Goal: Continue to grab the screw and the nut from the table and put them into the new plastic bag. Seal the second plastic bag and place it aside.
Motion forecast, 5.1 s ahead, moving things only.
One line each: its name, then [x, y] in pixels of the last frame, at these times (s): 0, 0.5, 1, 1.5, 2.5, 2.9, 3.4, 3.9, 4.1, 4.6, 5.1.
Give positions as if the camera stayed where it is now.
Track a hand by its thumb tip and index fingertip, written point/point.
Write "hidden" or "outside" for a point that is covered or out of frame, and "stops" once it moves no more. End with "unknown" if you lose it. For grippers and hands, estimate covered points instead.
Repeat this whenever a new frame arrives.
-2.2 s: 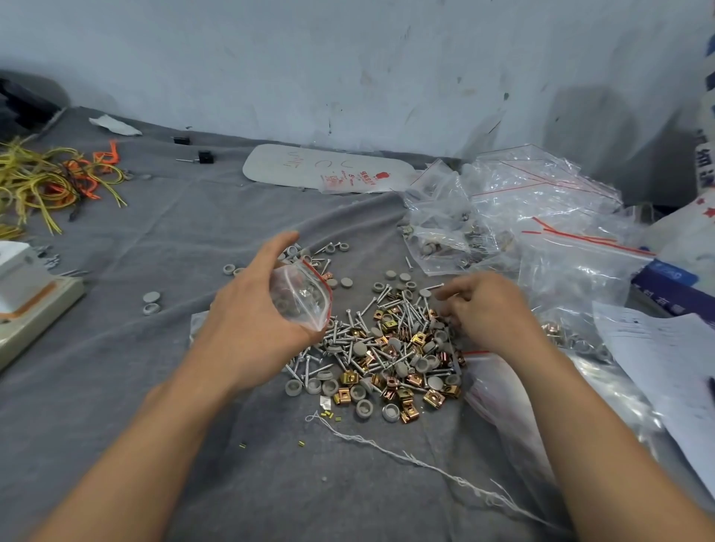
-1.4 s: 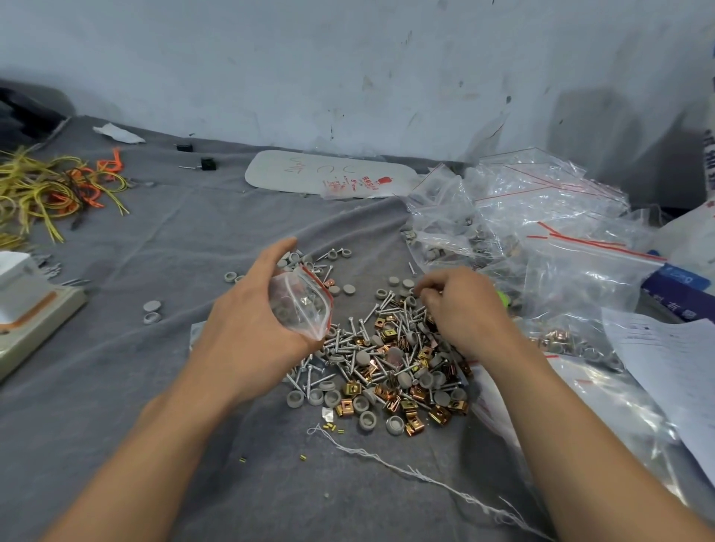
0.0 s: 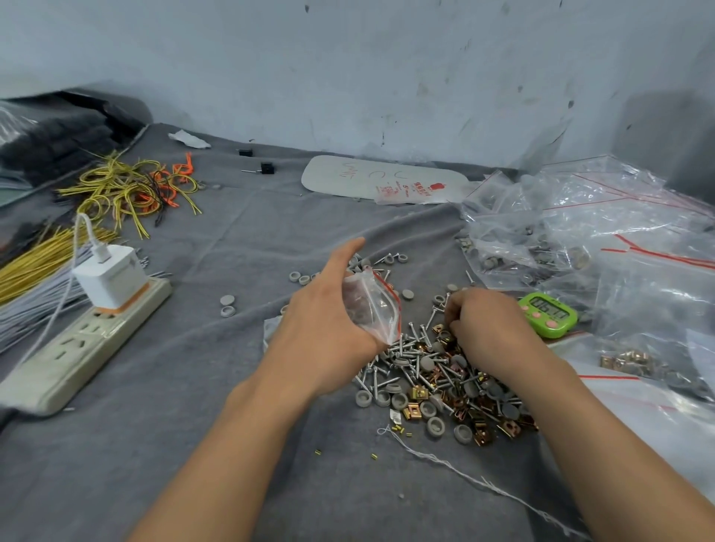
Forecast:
clear zip bag with red strip: [368, 307] [369, 309] [371, 313] [379, 319] [372, 319] [357, 297] [297, 307] [361, 290] [381, 317] [358, 296] [356, 298]
small brass nut: hidden hidden [445, 318] [455, 302] [397, 292] [399, 282] [400, 269] [402, 255] hidden hidden hidden
left hand: [390, 328]/[369, 237] [394, 334]/[374, 237] [396, 336]/[376, 239] [402, 338]/[384, 245] [401, 337]/[379, 242] [386, 326]/[362, 227] [262, 224]/[324, 228] [376, 309]/[336, 208] [413, 343]/[383, 231] [374, 328]/[353, 228] [372, 331]/[356, 233]
right hand: [459, 324]/[445, 326] [453, 315]/[449, 313] [443, 336]/[436, 322] [424, 317]/[443, 300] [378, 312]/[380, 283] [454, 277]/[454, 275] [446, 273]/[447, 275] [405, 261]/[405, 256] [373, 289]/[364, 285] [435, 318]/[433, 319] [442, 317]/[440, 316]

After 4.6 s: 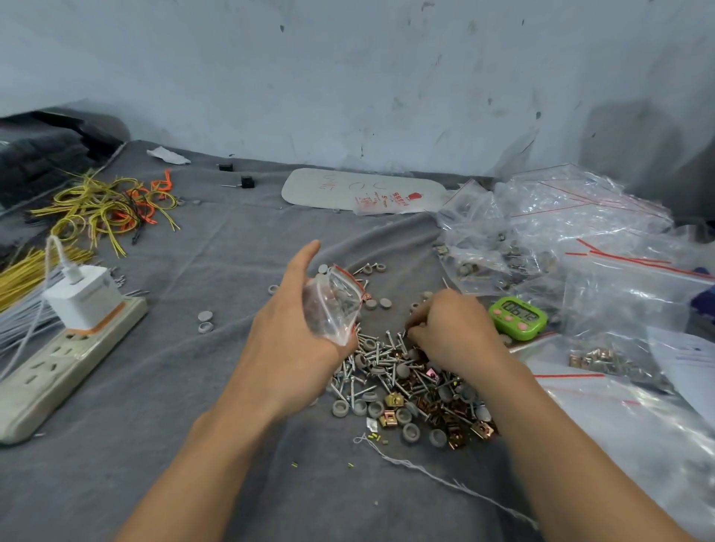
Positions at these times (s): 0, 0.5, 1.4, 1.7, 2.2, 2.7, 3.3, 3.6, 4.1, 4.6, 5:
clear zip bag with red strip: [331, 307] [328, 309] [325, 339] [340, 328] [340, 333] [354, 352] [357, 353] [356, 352] [356, 337] [361, 357] [357, 343]
left hand: [348, 339]/[323, 242] [346, 341]/[326, 247] [327, 266]/[350, 269] [314, 266]/[308, 272] [299, 274]/[298, 281] [354, 291]/[346, 287] [359, 301]/[357, 295] [341, 295]/[346, 296] [314, 268]/[333, 285] [362, 299]/[362, 301] [311, 269]/[341, 290]
right hand: [412, 325]/[410, 326] [418, 324]/[417, 323] [359, 283]/[353, 271] [387, 269]/[387, 273] [375, 276]/[389, 290] [359, 297]/[358, 299] [351, 301]/[352, 299] [359, 300]/[360, 295] [385, 284]/[381, 290] [360, 295]/[360, 306] [391, 282]/[379, 304]

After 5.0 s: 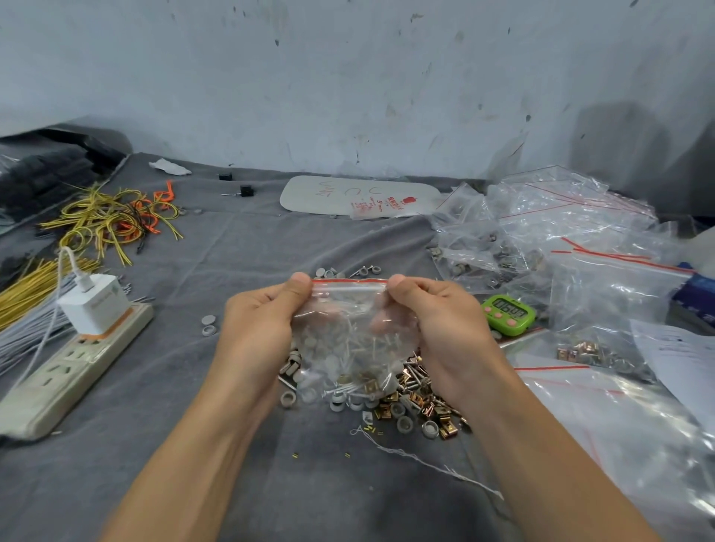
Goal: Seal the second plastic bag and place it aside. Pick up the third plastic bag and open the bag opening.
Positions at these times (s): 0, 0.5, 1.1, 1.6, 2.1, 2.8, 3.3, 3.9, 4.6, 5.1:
clear zip bag with red strip: [351, 340] [359, 288] [516, 310] [590, 316] [606, 316] stops
clear zip bag with red strip: [581, 422] [581, 422] [581, 422] [581, 422] [586, 430] [499, 311] [382, 329] [359, 383] [367, 340] [358, 337]
left hand: [307, 272]/[335, 290] [345, 281]/[351, 283] [525, 366]/[524, 355] [560, 337]/[537, 282] [581, 444]/[597, 421] [479, 356]/[489, 348] [343, 334]/[355, 338] [342, 380]/[365, 367] [342, 362]/[341, 334] [357, 357]/[332, 325]
right hand: [382, 283]/[370, 302] [379, 312]/[363, 319] [536, 359]/[538, 341] [603, 362]/[574, 342] [612, 448]/[576, 418] [512, 337]/[499, 327] [417, 343]/[401, 341] [332, 352]/[335, 367] [355, 367]/[346, 369] [361, 332]/[341, 366]

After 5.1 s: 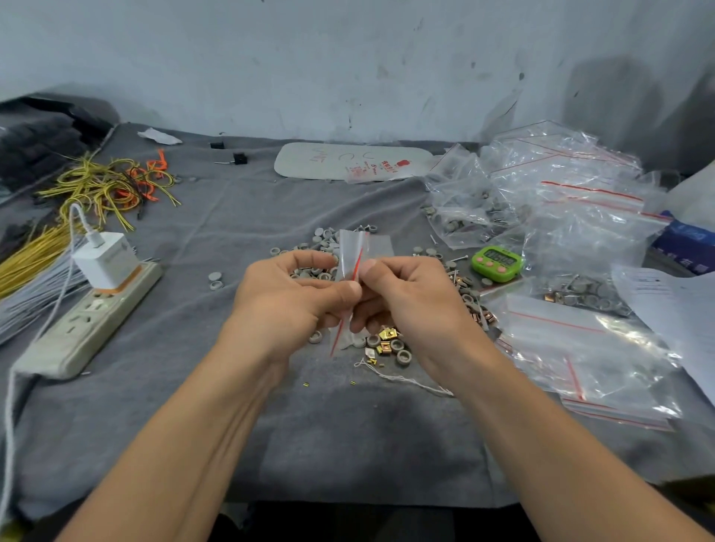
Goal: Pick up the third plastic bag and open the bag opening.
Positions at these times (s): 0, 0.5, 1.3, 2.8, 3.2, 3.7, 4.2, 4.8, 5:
clear zip bag with red strip: [360, 274] [361, 276] [354, 303] [270, 288] [284, 319] [265, 298] [277, 302] [295, 301] [255, 285]
left hand: [359, 292]/[334, 268] [366, 301]/[340, 257] [289, 283]/[304, 214] [331, 362]/[382, 251] [327, 352]/[349, 245] [253, 315]/[259, 250] [283, 330]/[279, 260] [301, 339]/[304, 262] [268, 307]/[245, 244]
right hand: [362, 271]/[345, 301] [360, 268]/[360, 301] [386, 274]/[400, 295] [336, 303]/[301, 267] [286, 301]/[272, 305] [346, 290]/[327, 284] [363, 311]/[347, 314] [285, 288]/[266, 290] [333, 270]/[313, 265]

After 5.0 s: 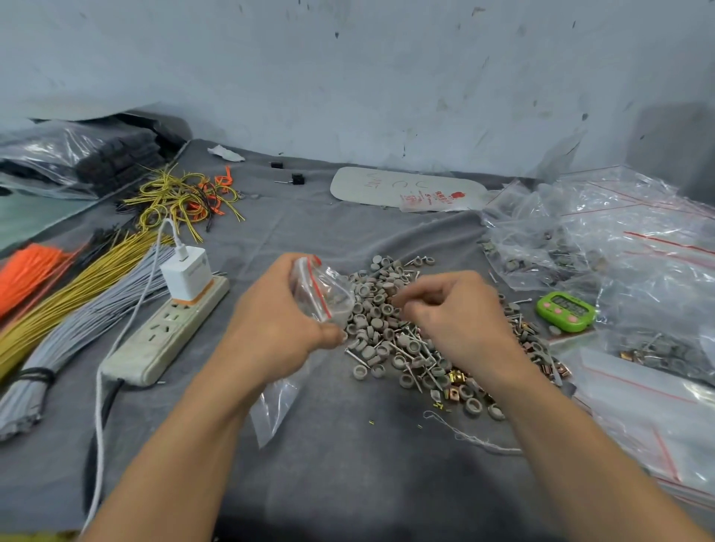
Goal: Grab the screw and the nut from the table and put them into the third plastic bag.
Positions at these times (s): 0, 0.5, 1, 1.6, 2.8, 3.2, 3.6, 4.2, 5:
clear zip bag with red strip: [315, 307] [276, 290] [320, 329] [327, 316] [334, 319] [305, 313] [330, 325] [306, 303] [342, 313]
left hand: [341, 336]/[325, 272] [279, 328]/[273, 240] [316, 348]/[325, 293] [328, 338]/[332, 289] [337, 349]/[342, 274] [308, 343]/[309, 267] [334, 352]/[333, 259] [304, 334]/[296, 234] [349, 350]/[350, 256]
right hand: [406, 305]/[388, 299] [410, 360]/[387, 354] [395, 333]/[377, 326] [399, 317]/[371, 319] [386, 316]/[352, 308] [384, 363]/[362, 353] [362, 328]/[351, 309] [347, 381]/[341, 375] [382, 301]/[360, 293]

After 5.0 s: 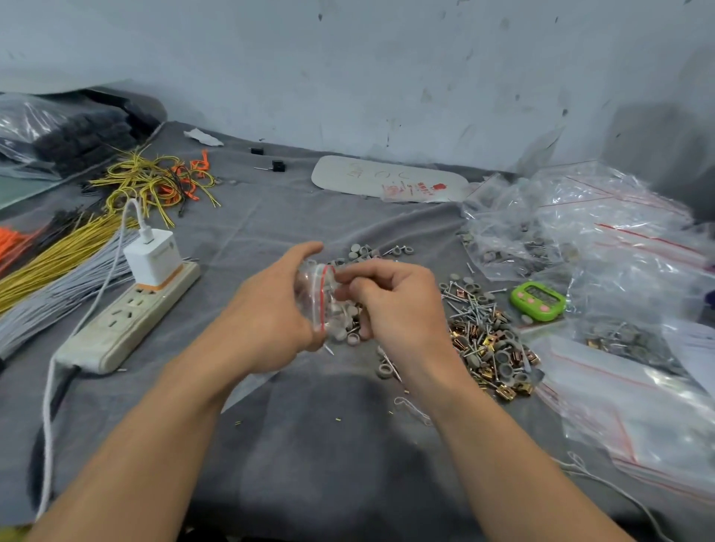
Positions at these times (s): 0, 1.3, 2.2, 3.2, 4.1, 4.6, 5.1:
clear zip bag with red strip: [315, 300] [310, 286] [307, 299] [301, 270] [352, 332] [315, 285] [355, 310]
left hand: [322, 337]/[325, 241] [320, 314]/[306, 216] [290, 200]/[341, 228] [303, 194]/[307, 213] [347, 353]/[361, 328] [335, 316]/[328, 262] [371, 346]/[369, 268]
right hand: [356, 287]/[333, 278] [409, 298]/[392, 291] [434, 308]/[427, 317] [417, 315]/[415, 319] [368, 337]/[346, 325] [392, 319]/[390, 328] [343, 319]/[342, 326]

